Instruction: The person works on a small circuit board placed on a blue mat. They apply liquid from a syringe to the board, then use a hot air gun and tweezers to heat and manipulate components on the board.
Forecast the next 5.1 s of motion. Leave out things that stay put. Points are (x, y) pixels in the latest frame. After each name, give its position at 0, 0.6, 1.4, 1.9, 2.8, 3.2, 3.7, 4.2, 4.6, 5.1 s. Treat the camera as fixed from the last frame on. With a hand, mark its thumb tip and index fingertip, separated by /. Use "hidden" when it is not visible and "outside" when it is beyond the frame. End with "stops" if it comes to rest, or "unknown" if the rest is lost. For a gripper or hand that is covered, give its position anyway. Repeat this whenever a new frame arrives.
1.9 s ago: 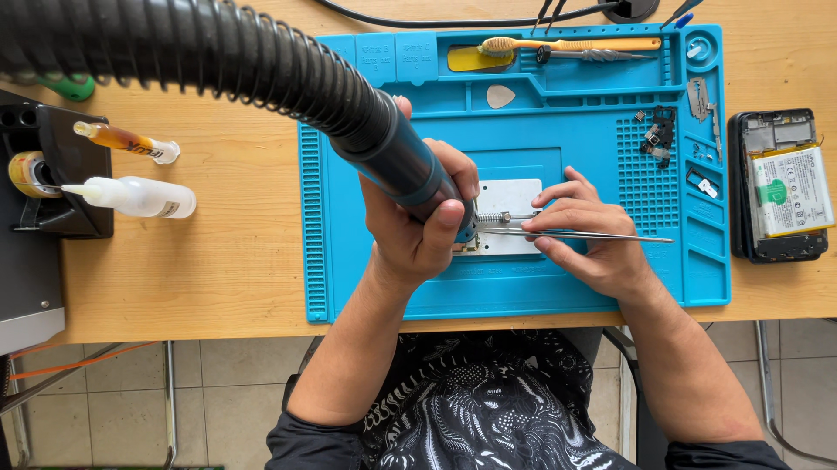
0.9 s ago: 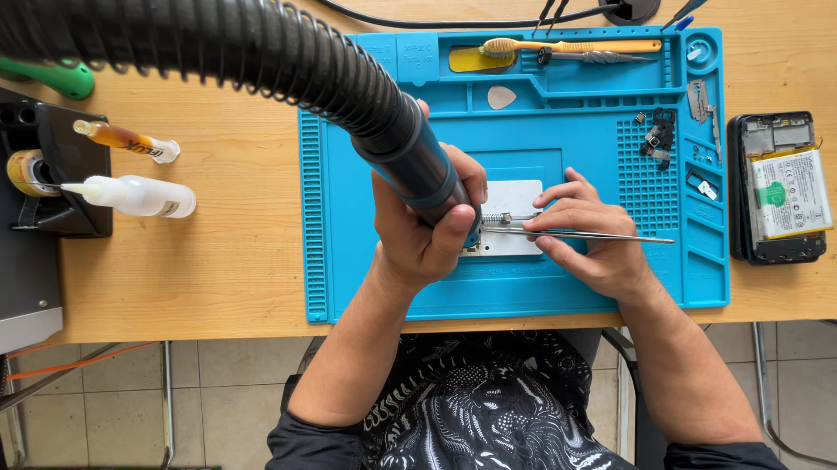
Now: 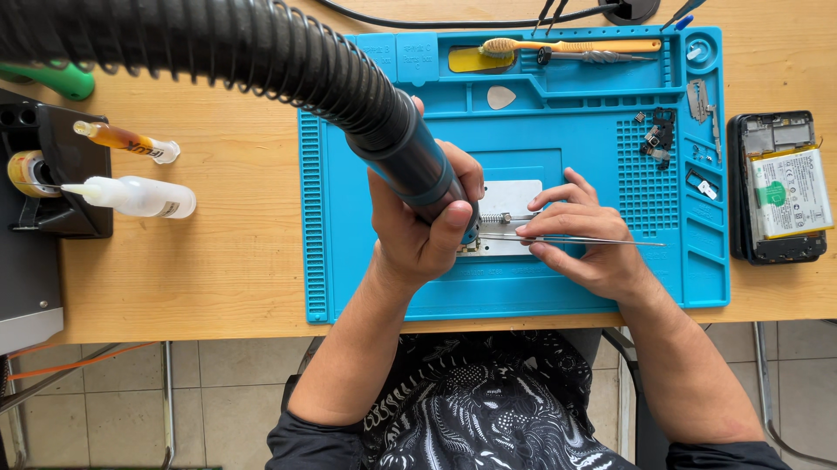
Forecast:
left hand: (463, 207)/(413, 116) (464, 206)/(416, 117) (468, 204)/(417, 117) (472, 211)/(425, 120) (463, 206)/(407, 108) stops

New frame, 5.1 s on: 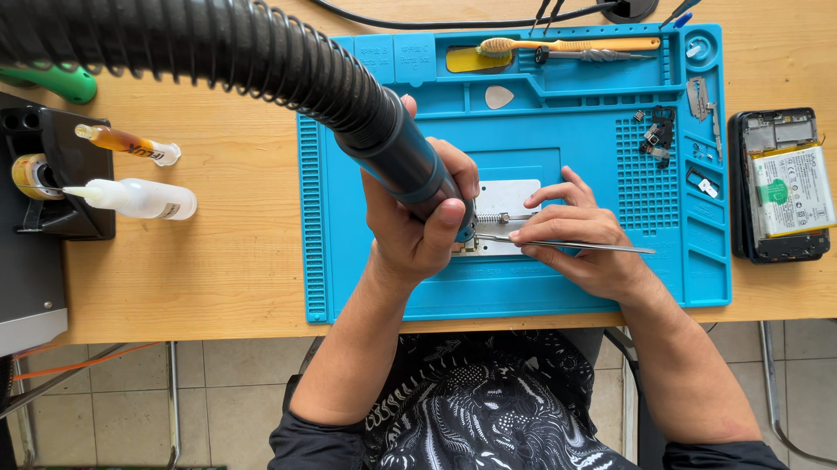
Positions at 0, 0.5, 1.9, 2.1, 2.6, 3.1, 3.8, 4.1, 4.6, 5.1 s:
long silver tweezers: (564, 244) (577, 229) (568, 239) (568, 239) (568, 240) (566, 239) (587, 221) (589, 225) (547, 309) (539, 306)
left hand: (457, 203)/(401, 104) (458, 202)/(401, 104) (456, 204)/(400, 103) (457, 203)/(401, 104) (457, 204)/(401, 105) (458, 205)/(401, 105) (454, 203)/(397, 103) (464, 205)/(410, 103) (460, 206)/(406, 108) (469, 204)/(434, 135)
right hand: (522, 247)/(513, 243) (538, 237)/(527, 227) (528, 245)/(518, 236) (527, 244)/(518, 237) (525, 245)/(518, 240) (523, 244)/(517, 238) (547, 220)/(539, 208) (548, 222)/(544, 208) (518, 293)/(507, 274) (511, 284)/(497, 264)

